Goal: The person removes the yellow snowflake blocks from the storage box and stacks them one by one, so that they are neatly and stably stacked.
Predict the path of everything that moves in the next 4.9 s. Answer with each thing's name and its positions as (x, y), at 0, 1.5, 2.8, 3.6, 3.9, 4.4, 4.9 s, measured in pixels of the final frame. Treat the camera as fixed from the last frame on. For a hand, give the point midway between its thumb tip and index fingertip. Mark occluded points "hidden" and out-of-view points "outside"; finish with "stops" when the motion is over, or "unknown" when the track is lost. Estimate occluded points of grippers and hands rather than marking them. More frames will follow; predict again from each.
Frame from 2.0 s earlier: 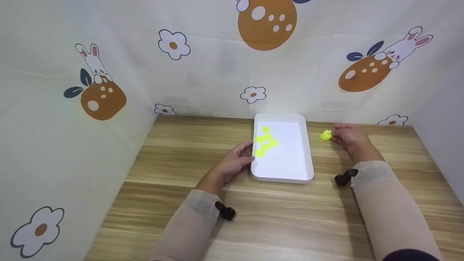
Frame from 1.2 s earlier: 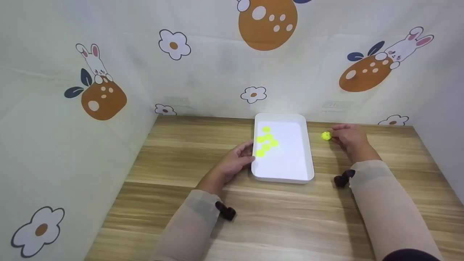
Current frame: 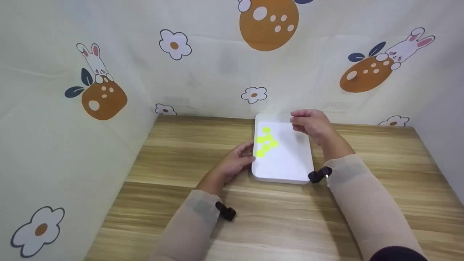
yellow snowflake block: (274, 144) (274, 144) (275, 143) (274, 138) (273, 136) (281, 119) (306, 118)
right hand: (287, 120) (272, 143) (273, 146) (272, 137) (271, 135) (279, 119) (304, 118)

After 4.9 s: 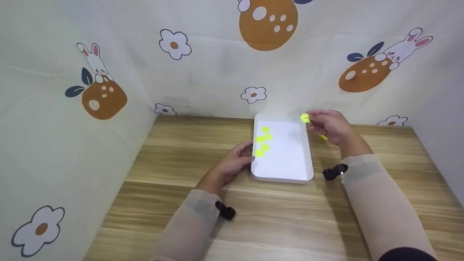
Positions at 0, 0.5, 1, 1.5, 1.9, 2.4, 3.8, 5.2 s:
yellow snowflake block: (305, 117) (322, 123) (329, 131) (327, 133) stops
right hand: (303, 118) (321, 123) (328, 132) (326, 134) (326, 135) (328, 134) (280, 116) (264, 128)

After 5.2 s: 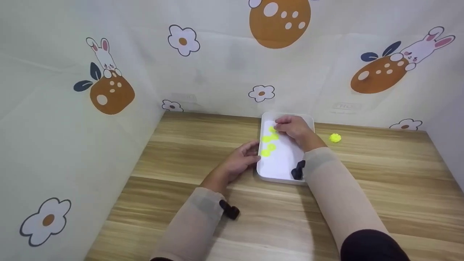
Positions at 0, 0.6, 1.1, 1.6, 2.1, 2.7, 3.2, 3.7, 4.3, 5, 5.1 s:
yellow snowflake block: (273, 130) (272, 130) (272, 129) (273, 128) (274, 127) (275, 120) (287, 112) (310, 115) (332, 123) (339, 132) (338, 133)
right hand: (271, 127) (271, 131) (272, 132) (272, 131) (274, 127) (275, 120) (288, 112) (310, 115) (331, 123) (338, 133) (338, 133)

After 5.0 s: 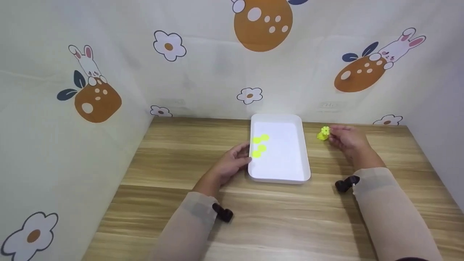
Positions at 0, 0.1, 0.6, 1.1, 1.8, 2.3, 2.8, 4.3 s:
right hand: (325, 131) (325, 132) (323, 135) (324, 135) (318, 125) (298, 119) (283, 117) (263, 137)

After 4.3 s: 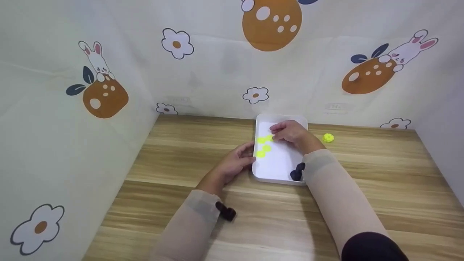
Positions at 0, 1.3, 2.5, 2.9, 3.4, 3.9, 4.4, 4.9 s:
yellow snowflake block: (269, 138) (270, 136) (281, 119) (297, 119) (312, 121) (327, 128) (331, 134) (330, 135)
right hand: (268, 137) (270, 137) (281, 119) (297, 118) (312, 121) (327, 127) (330, 133) (330, 135)

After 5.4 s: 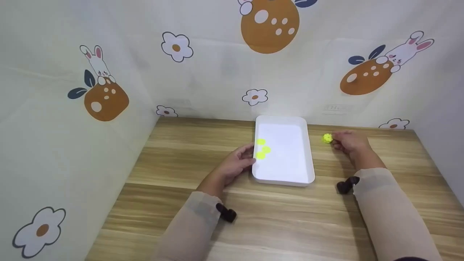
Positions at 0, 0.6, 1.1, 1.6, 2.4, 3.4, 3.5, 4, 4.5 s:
right hand: (328, 138) (323, 125) (299, 118) (274, 119) (262, 131) (261, 143) stops

